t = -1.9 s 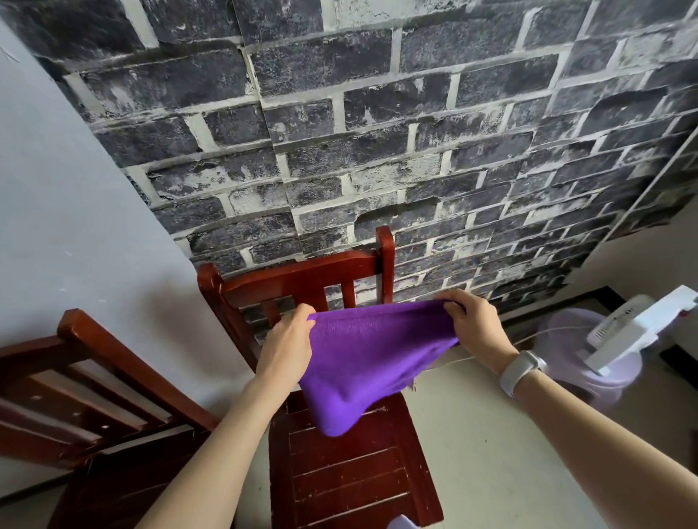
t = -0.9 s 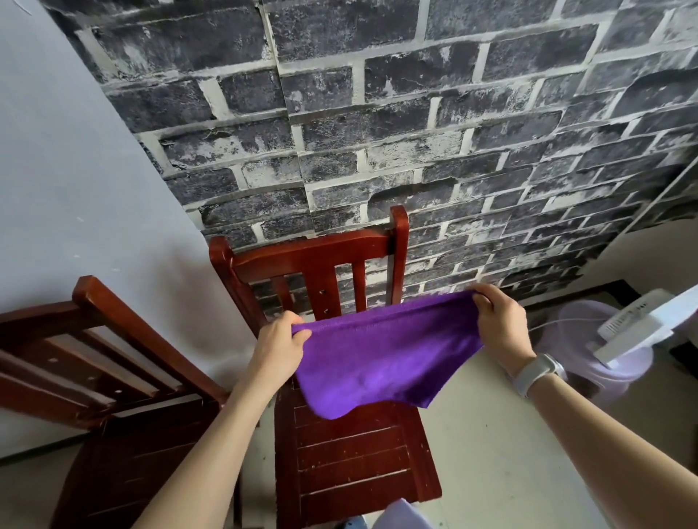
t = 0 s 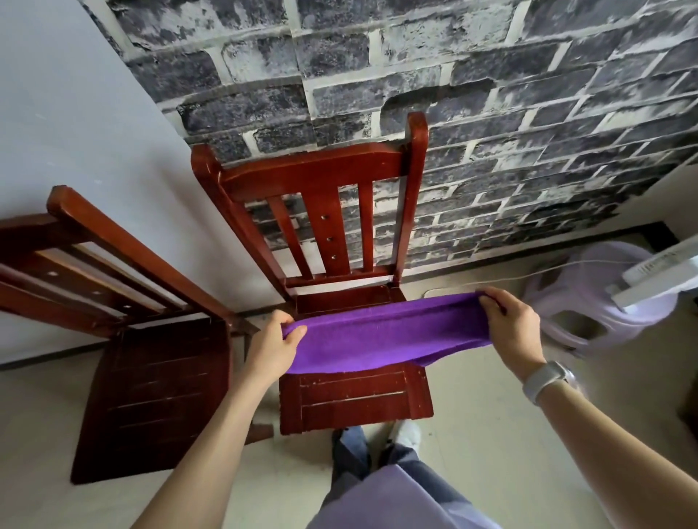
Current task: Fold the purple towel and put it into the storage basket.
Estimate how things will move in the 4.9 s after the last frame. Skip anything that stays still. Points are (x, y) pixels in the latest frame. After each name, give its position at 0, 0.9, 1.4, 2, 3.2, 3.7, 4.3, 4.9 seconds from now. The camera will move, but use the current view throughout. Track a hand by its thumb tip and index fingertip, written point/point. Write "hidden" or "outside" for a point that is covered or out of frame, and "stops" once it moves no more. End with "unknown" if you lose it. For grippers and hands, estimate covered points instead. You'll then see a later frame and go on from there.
purple towel: (384, 336) (350, 391) (316, 411) (337, 361) (346, 339) (351, 343) (349, 343) (346, 337)
left hand: (302, 323)/(292, 319) (258, 394)/(257, 387) (233, 401)/(228, 398) (271, 321)/(268, 319) (289, 380)/(287, 384) (295, 412)/(293, 415) (294, 413)/(293, 412) (282, 401)/(282, 399)
right hand: (486, 297)/(477, 291) (462, 351)/(443, 346) (430, 410)/(426, 405) (412, 311)/(411, 308) (410, 376)/(412, 377) (421, 405)/(425, 408) (408, 399)/(408, 406) (427, 386)/(423, 392)

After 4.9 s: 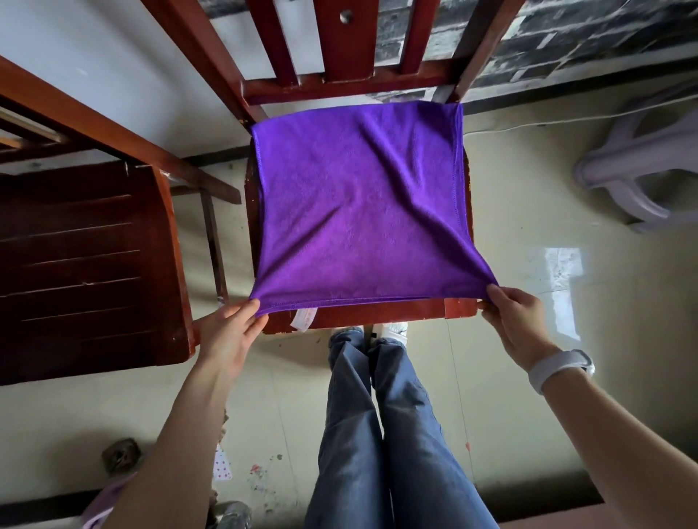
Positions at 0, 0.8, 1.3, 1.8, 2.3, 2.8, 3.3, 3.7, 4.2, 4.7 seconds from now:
purple towel: (362, 205) (376, 140) hidden hidden (423, 241) (366, 308) (355, 246) (352, 218) (352, 241) (351, 257)
left hand: (258, 301)/(258, 301) outside unknown
right hand: (488, 285)/(484, 296) outside unknown

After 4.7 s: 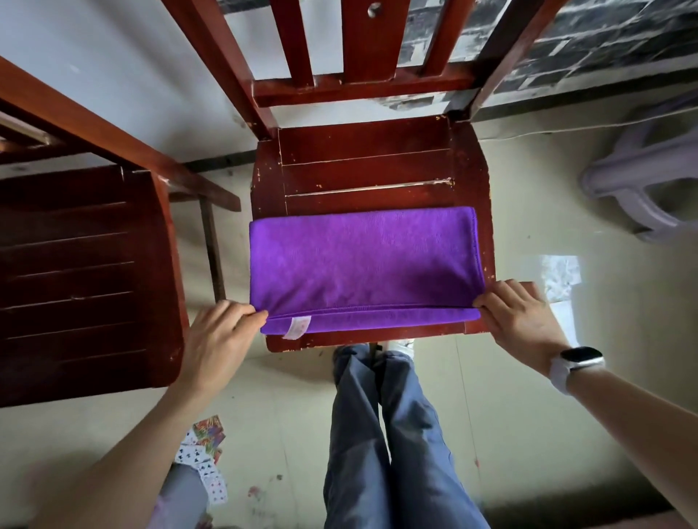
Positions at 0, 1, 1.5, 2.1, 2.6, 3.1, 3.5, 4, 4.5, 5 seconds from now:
purple towel: (365, 268) (366, 276) (367, 277) (367, 277) (367, 277) (367, 276) (365, 278) (368, 277) (312, 281) (303, 282)
left hand: (250, 322)/(262, 312) (279, 333)/(276, 329) (343, 263)/(342, 230) (325, 261)/(298, 223) (283, 244)/(265, 223) (255, 226)/(240, 227) (344, 299)/(334, 260) (333, 287)/(326, 266) (269, 309)/(285, 302) (270, 313)/(271, 305)
right hand: (483, 301)/(481, 302) (470, 329)/(467, 325) (369, 261)/(363, 231) (435, 250)/(437, 219) (442, 251)/(447, 222) (464, 244)/(458, 217) (466, 260)/(466, 269) (449, 252)/(451, 248) (280, 269)/(284, 256) (280, 226)/(282, 213)

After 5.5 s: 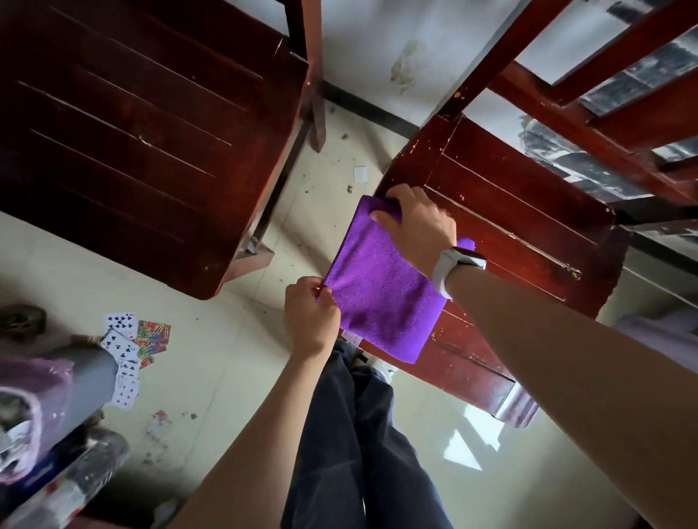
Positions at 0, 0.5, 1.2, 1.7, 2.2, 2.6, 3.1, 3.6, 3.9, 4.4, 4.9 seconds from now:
purple towel: (390, 281) (399, 278) (396, 278) (421, 290) (454, 289) (506, 339) outside outside outside outside outside
left hand: (318, 288)/(319, 282) (382, 277)/(380, 240) (395, 252)/(398, 226) (406, 229)/(394, 215) (428, 252)/(428, 247) (486, 282)/(470, 258) outside outside outside outside outside
right hand: (375, 207)/(389, 190) (413, 290)/(414, 251) (406, 352)/(402, 326) (466, 318)/(479, 319) (493, 309)/(486, 308) (563, 359)/(552, 347) outside outside outside outside outside

